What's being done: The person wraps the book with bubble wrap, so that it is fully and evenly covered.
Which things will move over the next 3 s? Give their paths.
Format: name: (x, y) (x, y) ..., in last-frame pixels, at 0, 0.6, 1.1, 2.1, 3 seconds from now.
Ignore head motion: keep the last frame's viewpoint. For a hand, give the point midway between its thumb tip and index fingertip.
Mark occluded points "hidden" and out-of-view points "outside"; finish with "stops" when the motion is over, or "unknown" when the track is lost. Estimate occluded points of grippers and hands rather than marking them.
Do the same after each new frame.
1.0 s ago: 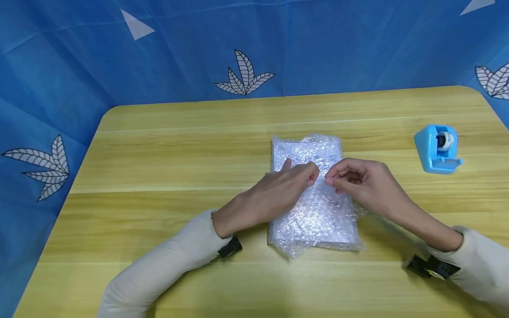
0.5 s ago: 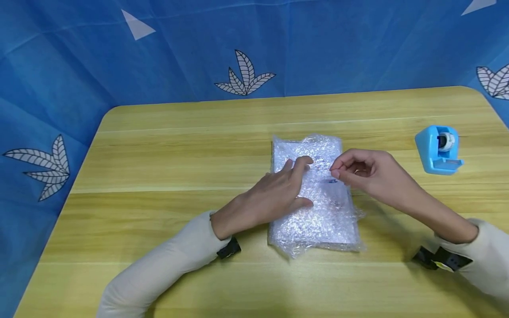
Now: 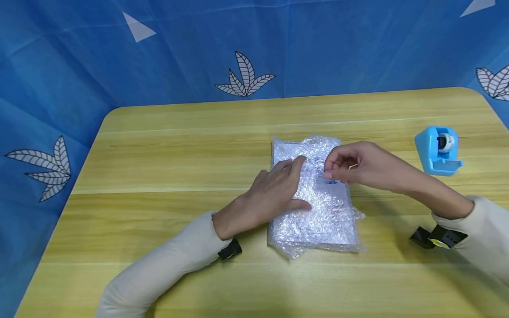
small piece of clear tape: (323, 174) (312, 174) (310, 172) (312, 170) hidden
right hand: (326, 176) (316, 178) (313, 177) (316, 169) unknown

